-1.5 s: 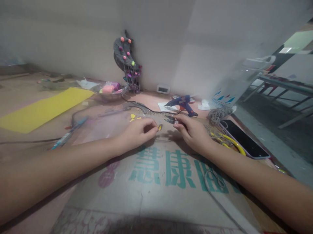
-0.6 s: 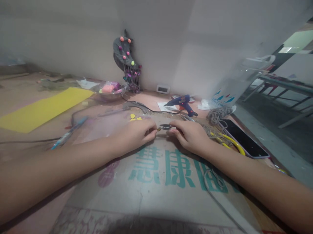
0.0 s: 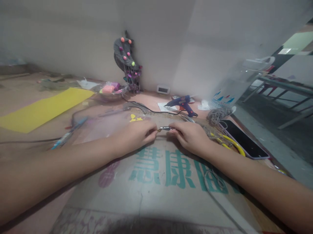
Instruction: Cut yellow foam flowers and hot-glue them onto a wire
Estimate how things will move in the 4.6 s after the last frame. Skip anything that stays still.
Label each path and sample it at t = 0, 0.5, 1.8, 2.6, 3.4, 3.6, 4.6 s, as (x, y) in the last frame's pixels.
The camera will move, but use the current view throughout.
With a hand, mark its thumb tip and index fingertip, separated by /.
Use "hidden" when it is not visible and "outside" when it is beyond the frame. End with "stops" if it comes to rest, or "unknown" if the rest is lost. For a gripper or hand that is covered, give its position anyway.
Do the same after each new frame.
pink-handled thread snips: (167, 129) (165, 122) stops
small yellow foam cutout: (159, 130) (159, 125) (164, 131) (162, 136) (163, 137) (164, 138) (164, 132)
thin gray cord: hidden hidden (162, 138) (157, 142) (161, 146) (165, 147) (171, 137)
left hand: (155, 133)/(154, 135) (159, 126)/(156, 134) (162, 134)/(158, 141) (162, 131)/(159, 138) (161, 132)/(159, 139) (162, 135)/(160, 140) (162, 132)/(159, 137)
right hand: (171, 130)/(169, 130) (173, 124)/(169, 116) (166, 131)/(165, 134) (164, 134)/(165, 139) (164, 134)/(165, 137) (164, 133)/(165, 137) (191, 106)/(192, 99)

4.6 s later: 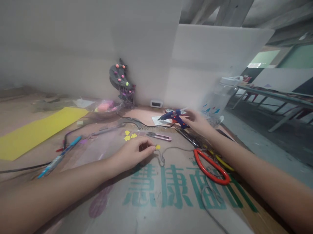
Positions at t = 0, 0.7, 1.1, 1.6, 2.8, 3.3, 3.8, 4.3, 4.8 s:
blue hot glue gun: (174, 115) (182, 120) (189, 124) (181, 136) (178, 138) (178, 138) (178, 138) (179, 134) (184, 116)
small yellow foam cutout: (158, 147) (155, 140) (150, 133) (149, 131) (149, 132) (149, 132) (149, 132) (148, 131) (153, 137)
thin gray cord: (165, 151) (164, 152) (155, 138) (155, 136) (155, 140) (156, 140) (155, 139) (153, 136) (167, 144)
left hand: (156, 147)/(154, 152) (154, 141)/(149, 147) (149, 135)/(146, 140) (147, 133)/(145, 138) (148, 134)/(146, 139) (148, 134)/(146, 139) (148, 134)/(146, 139) (146, 133)/(145, 138) (152, 138)/(148, 143)

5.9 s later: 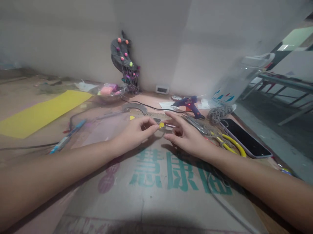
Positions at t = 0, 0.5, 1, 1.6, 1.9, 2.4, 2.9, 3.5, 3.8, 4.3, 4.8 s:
small yellow foam cutout: (161, 125) (162, 127) (164, 133) (165, 131) (164, 131) (163, 134) (163, 134) (163, 133) (163, 133) (163, 134) (163, 136)
left hand: (160, 126)/(155, 132) (160, 128)/(155, 134) (162, 134)/(158, 139) (162, 134)/(163, 137) (162, 134)/(161, 138) stops
right hand: (164, 138)/(162, 114) (169, 128)/(169, 130) (167, 130)/(167, 132) (168, 129)/(167, 132) (165, 130)/(165, 134) (165, 132)/(165, 135) (165, 133)/(165, 137) stops

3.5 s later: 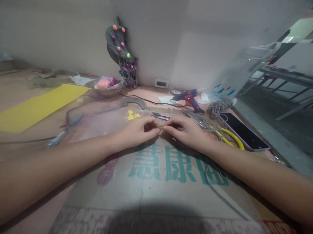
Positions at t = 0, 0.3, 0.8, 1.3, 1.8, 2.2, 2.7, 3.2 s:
left hand: (158, 131)/(158, 132) (159, 131)/(160, 132) (160, 129)/(158, 133) (161, 130)/(159, 132) (158, 126)/(157, 130) (157, 124)/(156, 128) (157, 124)/(156, 128) (158, 127)/(156, 131)
right hand: (164, 127)/(163, 131) (164, 126)/(163, 130) (164, 126)/(164, 130) (164, 128)/(164, 132) (165, 125)/(164, 122) (165, 127)/(163, 129) (165, 126)/(163, 128) (165, 125)/(165, 127)

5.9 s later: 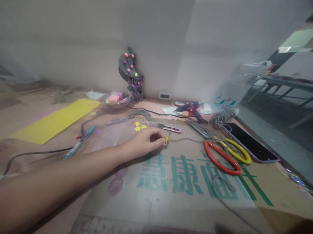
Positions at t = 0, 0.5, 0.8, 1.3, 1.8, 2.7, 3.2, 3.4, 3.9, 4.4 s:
thin gray cord: (181, 140) (180, 140) (170, 135) (169, 144) (167, 144) (168, 140) stops

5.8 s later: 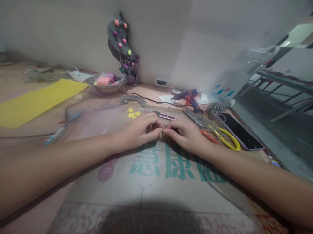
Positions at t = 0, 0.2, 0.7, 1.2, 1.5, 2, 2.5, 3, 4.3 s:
small yellow foam cutout: (163, 132) (165, 132) (166, 129) (165, 130) (164, 127) (164, 127) (162, 123) (163, 122) (160, 120)
thin gray cord: (163, 135) (164, 135) (165, 133) (165, 134) (163, 132) (164, 132) (164, 128) (164, 126) (162, 126)
left hand: (161, 130)/(160, 133) (156, 124)/(155, 128) (159, 125)/(163, 120) (162, 130)/(160, 134) (161, 128)/(158, 131) (162, 129)/(159, 133) (160, 124)/(157, 128) (160, 123)/(157, 128) (158, 119)/(156, 126)
right hand: (164, 130)/(167, 137) (165, 128)/(167, 135) (168, 125)/(169, 133) (168, 124)/(167, 134) (166, 129)/(164, 131) (166, 129)/(165, 133) (166, 127)/(165, 130) (166, 127)/(164, 128) (168, 125)/(164, 127)

